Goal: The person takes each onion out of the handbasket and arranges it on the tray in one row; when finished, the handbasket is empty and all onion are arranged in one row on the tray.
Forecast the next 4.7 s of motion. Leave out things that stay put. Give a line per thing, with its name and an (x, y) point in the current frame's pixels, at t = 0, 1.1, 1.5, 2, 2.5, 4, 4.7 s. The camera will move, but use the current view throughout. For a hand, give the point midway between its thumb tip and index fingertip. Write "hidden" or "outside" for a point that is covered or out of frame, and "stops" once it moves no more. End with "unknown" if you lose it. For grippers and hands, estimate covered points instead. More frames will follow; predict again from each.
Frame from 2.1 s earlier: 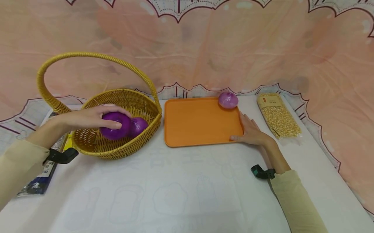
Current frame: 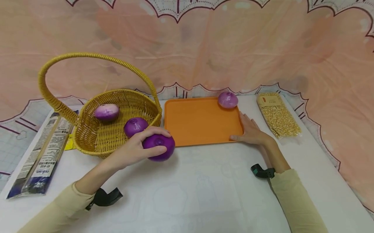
dark purple onion: (159, 147) (178, 130) (187, 126) (189, 121) (194, 114) (210, 109) (208, 102)
left hand: (163, 143) (183, 128) (192, 125) (193, 119) (197, 112) (214, 108) (210, 101)

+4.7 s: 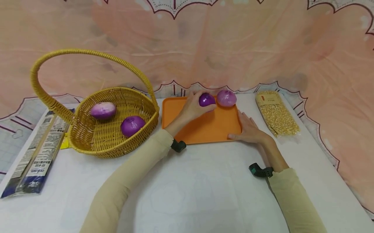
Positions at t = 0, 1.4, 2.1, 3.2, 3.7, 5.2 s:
left hand: (209, 99) (208, 95) (208, 95) (208, 94) (208, 94) (201, 135)

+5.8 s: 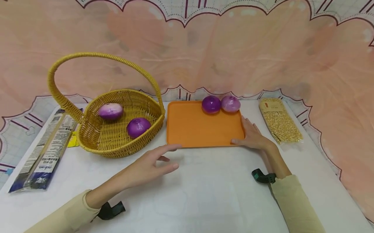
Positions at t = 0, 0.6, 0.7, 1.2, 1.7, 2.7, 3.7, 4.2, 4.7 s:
left hand: (177, 156) (164, 156) (161, 154) (143, 137) (133, 115) (129, 99) (126, 98) (122, 98) (123, 102)

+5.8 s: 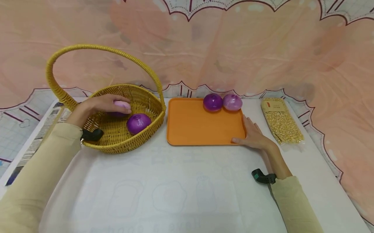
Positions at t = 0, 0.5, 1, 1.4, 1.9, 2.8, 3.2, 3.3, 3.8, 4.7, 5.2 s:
white and purple onion: (119, 108) (119, 106) (118, 104) (122, 101) (121, 93) (127, 106) (134, 113) (136, 115) (152, 121) (182, 113) (190, 108)
left hand: (126, 106) (127, 104) (126, 101) (129, 97) (127, 88) (135, 103) (142, 111) (145, 114) (161, 120) (188, 112) (195, 106)

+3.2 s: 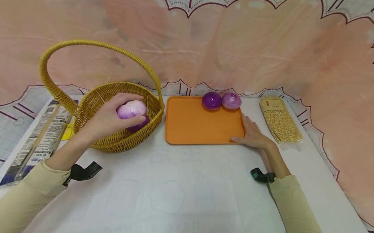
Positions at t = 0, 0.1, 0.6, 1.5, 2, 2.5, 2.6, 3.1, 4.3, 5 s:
white and purple onion: (132, 112) (135, 114) (151, 120) (181, 113) (189, 107) (193, 104) (194, 102) (196, 97) stops
left hand: (140, 110) (143, 113) (160, 119) (188, 111) (194, 104) (196, 101) (197, 99) (198, 94) stops

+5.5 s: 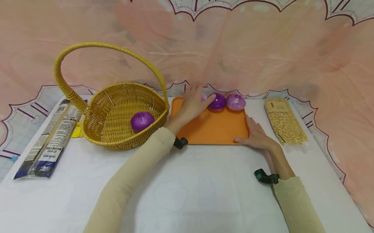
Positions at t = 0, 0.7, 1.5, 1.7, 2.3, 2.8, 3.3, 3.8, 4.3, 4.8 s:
left hand: (208, 92) (196, 122) (175, 140) (171, 140) (156, 133) (136, 116) (139, 97) (145, 105) (145, 111) (146, 115)

